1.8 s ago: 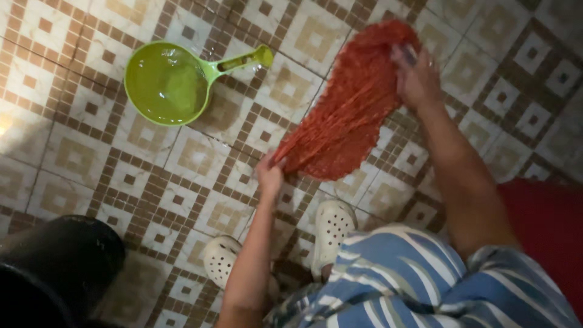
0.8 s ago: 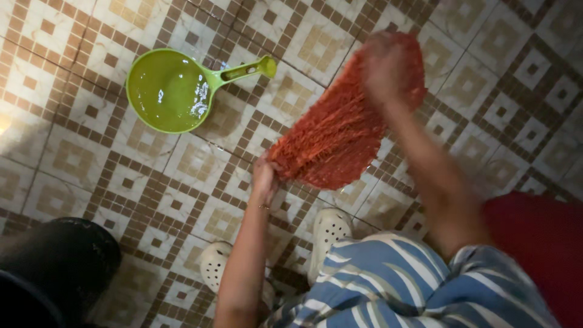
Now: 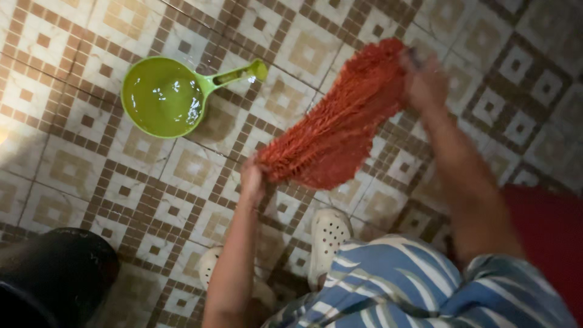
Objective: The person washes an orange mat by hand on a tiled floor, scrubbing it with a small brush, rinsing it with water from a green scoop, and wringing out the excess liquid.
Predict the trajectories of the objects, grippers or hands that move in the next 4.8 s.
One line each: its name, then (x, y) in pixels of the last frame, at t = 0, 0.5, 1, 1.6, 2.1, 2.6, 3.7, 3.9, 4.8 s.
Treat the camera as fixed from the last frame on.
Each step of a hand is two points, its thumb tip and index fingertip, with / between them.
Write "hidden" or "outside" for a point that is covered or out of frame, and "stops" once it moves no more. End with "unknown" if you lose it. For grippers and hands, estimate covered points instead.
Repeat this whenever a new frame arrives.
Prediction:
orange shaggy mat with grey backing: (342, 123) (343, 119) (299, 102) (330, 116) (337, 124) (332, 123) (347, 114) (338, 120) (356, 81)
small scrub brush: (414, 60) (405, 79) (330, 128) (351, 105) (418, 108) (426, 97) (285, 151) (369, 78) (450, 57)
left hand: (265, 166)/(267, 150) (319, 118)/(314, 113) (271, 126)/(263, 117) (276, 161)/(275, 158) (263, 152)/(261, 148) (264, 155)/(263, 154) (273, 158)/(272, 160) (272, 161)/(271, 158) (294, 140)/(296, 143)
right hand: (401, 67)/(405, 65) (413, 69)/(409, 71) (335, 135)/(339, 113) (346, 110)/(341, 107) (386, 107)/(385, 100) (403, 101)/(398, 89) (303, 133)/(304, 124) (365, 95)/(354, 78) (447, 62)/(461, 44)

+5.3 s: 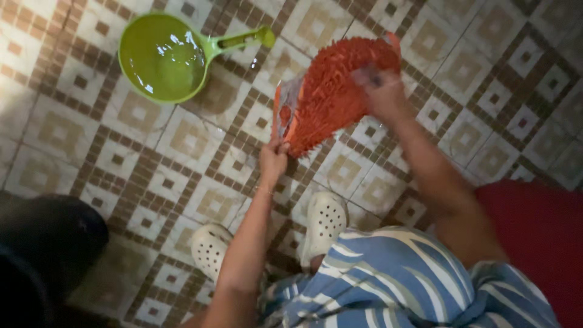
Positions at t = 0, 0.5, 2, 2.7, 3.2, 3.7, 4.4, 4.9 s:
orange shaggy mat with grey backing: (332, 94) (331, 88) (428, 29) (300, 60) (258, 84) (271, 86) (279, 91) (286, 97)
small scrub brush: (371, 77) (382, 36) (527, 75) (320, 113) (264, 167) (270, 132) (298, 121) (358, 70)
left hand: (286, 141)/(284, 137) (284, 146)/(284, 141) (306, 26)/(310, 15) (270, 118)/(276, 104) (195, 125)/(200, 120) unknown
right hand: (348, 88)/(351, 80) (362, 55)/(359, 46) (451, 78)/(463, 60) (317, 131)/(321, 108) (268, 182)/(257, 166) (278, 130)/(275, 120) (279, 138)/(292, 121) (326, 87)/(335, 74)

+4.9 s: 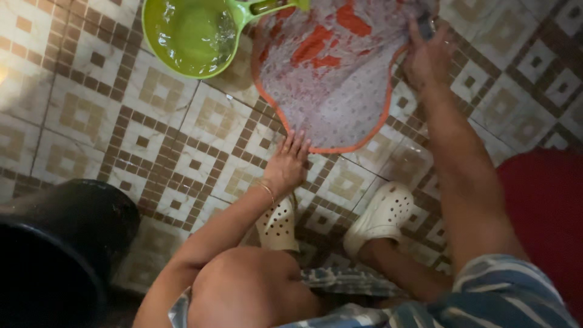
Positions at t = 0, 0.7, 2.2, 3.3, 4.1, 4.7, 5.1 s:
orange shaggy mat with grey backing: (335, 66) (331, 61) (345, 48) (352, 49) (347, 81) (355, 84) (355, 84)
small scrub brush: (425, 26) (353, 70) (335, 59) (392, 59) outside (362, 33) outside
left hand: (306, 165)/(307, 140) (303, 164)/(308, 141) (307, 175)/(313, 146) (287, 74)/(278, 71) (278, 133)/(275, 129) (281, 124)/(280, 120) (276, 126)/(275, 124)
right hand: (387, 49)/(396, 34) (346, 80)/(367, 57) (338, 52)/(353, 36) (377, 76)/(406, 49) (391, 32)/(389, 12) (360, 36)/(366, 14) (373, 14)/(380, 11)

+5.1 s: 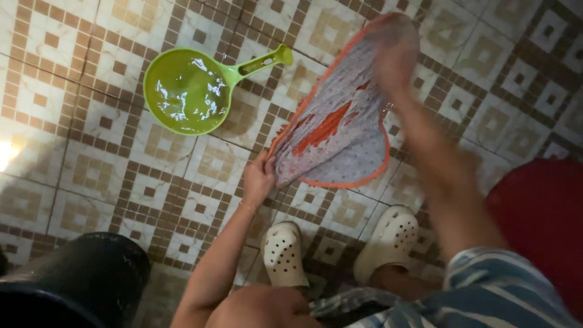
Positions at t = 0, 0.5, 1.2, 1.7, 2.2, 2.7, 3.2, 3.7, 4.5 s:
orange shaggy mat with grey backing: (344, 117) (339, 116) (339, 115) (332, 110) (331, 110) (346, 98) (351, 116) (368, 118) (375, 130)
small scrub brush: (390, 38) (333, 74) (373, 45) (386, 27) (391, 30) (355, 119) (417, 64) (414, 111) (441, 93)
left hand: (271, 159)/(270, 158) (268, 158)/(267, 154) (259, 153)/(259, 155) (255, 149)/(256, 150) (255, 146)/(252, 144) (321, 76)/(314, 75) (317, 175)/(319, 178) (295, 100)/(295, 92) (293, 147)/(294, 144)
right hand: (352, 58)/(360, 55) (324, 79)/(335, 68) (359, 53)/(365, 48) (362, 44)/(367, 33) (375, 56)/(377, 33) (348, 126)/(374, 113) (397, 79)/(419, 68) (404, 122)/(432, 101) (419, 86)/(418, 86)

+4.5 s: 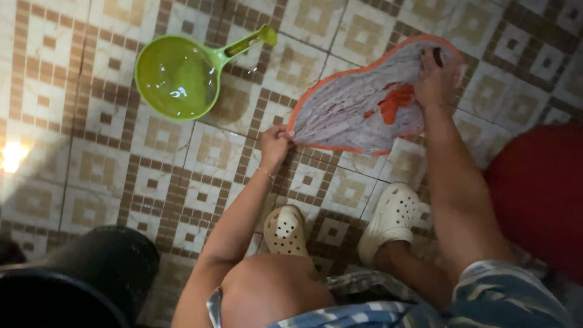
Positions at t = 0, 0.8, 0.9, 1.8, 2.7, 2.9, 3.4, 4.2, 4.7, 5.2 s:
orange shaggy mat with grey backing: (373, 105) (380, 108) (374, 105) (371, 107) (372, 109) (377, 106) (363, 112) (361, 111) (376, 126) (397, 114)
small scrub brush: (437, 58) (373, 74) (436, 58) (435, 54) (450, 47) (325, 110) (427, 18) (434, 46) stops
green plastic water scoop: (179, 77) (179, 77) (179, 77) (179, 77) (179, 77) (179, 77) (179, 77) (247, 87) (373, 80) (318, 87)
left hand: (292, 130)/(293, 128) (291, 132)/(293, 130) (291, 134)/(292, 131) (289, 133)/(290, 131) (289, 135)/(291, 132) (289, 134)/(289, 133) (277, 126)/(280, 120) (293, 129)/(296, 117) (378, 99)/(382, 88) (349, 116)/(362, 112)
right hand: (413, 53)/(413, 55) (359, 82)/(358, 63) (409, 62)/(401, 77) (407, 69)/(408, 41) (422, 44)/(420, 45) (323, 95)/(334, 89) (413, 37)/(415, 7) (274, 82)/(291, 87) (403, 58)/(405, 75) (345, 78)/(356, 73)

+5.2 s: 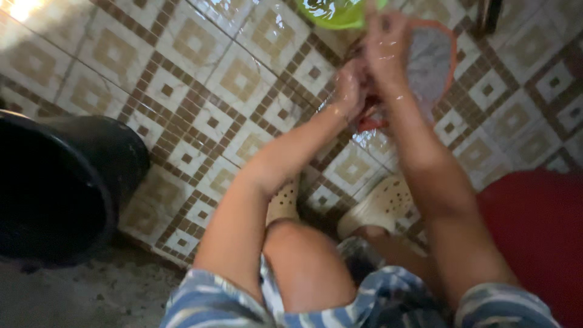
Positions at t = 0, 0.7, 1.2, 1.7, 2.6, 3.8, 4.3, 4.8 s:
orange shaggy mat with grey backing: (405, 77) (354, 84) (409, 129) (431, 109) (457, 111) (464, 135) (342, 123) (351, 110)
green plastic water scoop: (339, 9) (237, 52) (237, 52) (237, 52) (237, 52) (237, 52) (237, 52) (268, 81)
left hand: (357, 64)/(371, 64) (355, 117)/(363, 117) (419, 120)/(423, 121) (461, 147)/(456, 142) (476, 109)/(461, 108) (481, 109)/(471, 118) (320, 134)/(314, 134) (319, 131)/(317, 128)
right hand: (370, 10)/(384, 11) (366, 99)/(367, 86) (426, 128)/(425, 126) (419, 114)/(461, 85) (517, 101)/(491, 102) (491, 98)/(472, 100) (300, 84)/(312, 69) (298, 70)/(309, 70)

